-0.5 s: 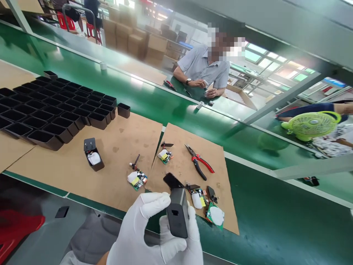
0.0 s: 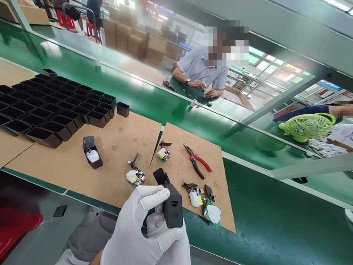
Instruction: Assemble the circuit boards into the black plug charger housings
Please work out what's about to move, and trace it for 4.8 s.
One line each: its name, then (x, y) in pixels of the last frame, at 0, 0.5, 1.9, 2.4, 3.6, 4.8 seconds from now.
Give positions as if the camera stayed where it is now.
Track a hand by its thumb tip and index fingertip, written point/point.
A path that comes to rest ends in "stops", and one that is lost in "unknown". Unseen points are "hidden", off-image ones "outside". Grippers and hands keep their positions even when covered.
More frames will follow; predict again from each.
black charger housing: (173, 206) (150, 211) (139, 206) (134, 204) (114, 198) (104, 172)
circuit board with plug cap: (161, 177) (149, 184) (123, 181) (118, 185) (107, 175) (106, 166)
black tweezers: hidden (169, 183) hidden (152, 208) (161, 177) (161, 187)
left hand: (168, 221)/(167, 193) (149, 219)/(153, 192) (141, 217)/(131, 195) (137, 211)/(125, 194) (114, 198)/(106, 183) (88, 191)/(87, 176)

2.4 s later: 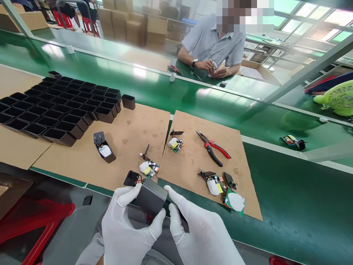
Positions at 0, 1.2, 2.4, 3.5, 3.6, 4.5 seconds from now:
black charger housing: (151, 197) (130, 192) (118, 167) (121, 177) (120, 178) (125, 180)
circuit board with plug cap: (132, 179) (121, 170) (119, 161) (123, 172) (121, 172) (121, 178)
black tweezers: (170, 200) (176, 168) (177, 179) stops
left hand: (154, 204)/(140, 187) (130, 192)/(121, 178) (106, 185)/(103, 172) (124, 175)/(112, 167) (125, 175)/(112, 168) (122, 179)/(114, 174)
right hand: (176, 206)/(163, 186) (172, 175)/(173, 166) (121, 175)/(116, 166) (127, 177)/(128, 162) (126, 178)/(122, 163) (129, 177)/(128, 165)

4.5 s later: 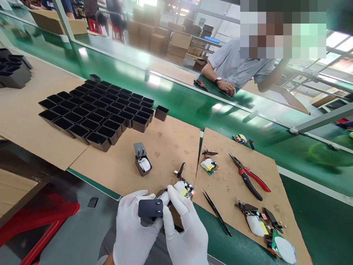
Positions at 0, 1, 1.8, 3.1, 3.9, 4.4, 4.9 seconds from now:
black charger housing: (164, 206) (161, 196) (168, 198) (168, 200) (191, 204) (190, 208) (167, 199)
circuit board with plug cap: (160, 202) (161, 189) (175, 184) (168, 193) (188, 177) (187, 179) (168, 195)
left hand: (158, 203)/(151, 196) (152, 196)/(155, 183) (141, 196)/(150, 184) (150, 201)/(157, 189) (147, 201)/(154, 190) (144, 202)/(153, 191) (150, 200)/(150, 188)
right hand: (169, 205)/(168, 189) (168, 203)/(166, 191) (171, 206)/(172, 194) (168, 206)/(171, 190) (199, 205)/(188, 191) (195, 214)/(191, 195) (173, 206)/(178, 195)

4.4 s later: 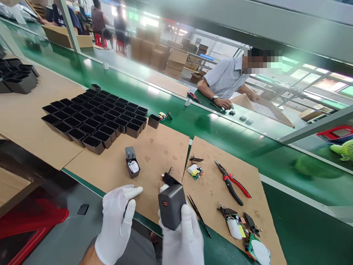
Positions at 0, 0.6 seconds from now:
black charger housing: (172, 206) (151, 197)
circuit board with plug cap: (171, 180) (153, 193)
right hand: (175, 212)/(174, 195) (156, 203)/(161, 194)

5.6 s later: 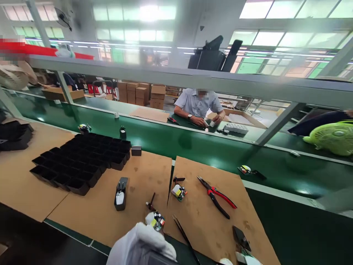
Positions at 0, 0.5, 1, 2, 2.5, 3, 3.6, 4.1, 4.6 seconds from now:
black charger housing: (160, 259) outside outside outside outside outside outside stops
left hand: (165, 261)/(163, 223) (169, 243)/outside (179, 256)/outside (177, 259)/outside (177, 262)/outside outside outside outside outside

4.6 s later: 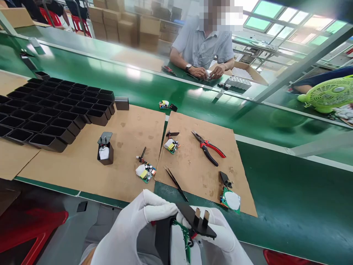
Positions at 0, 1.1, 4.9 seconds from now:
black charger housing: (163, 240) (162, 228) hidden
circuit board with plug cap: (181, 243) (169, 228) hidden
left hand: (178, 222)/(180, 217) (168, 230)/(174, 214) (171, 159)/(167, 142)
right hand: (180, 237)/(182, 219) (168, 233)/(169, 210) unknown

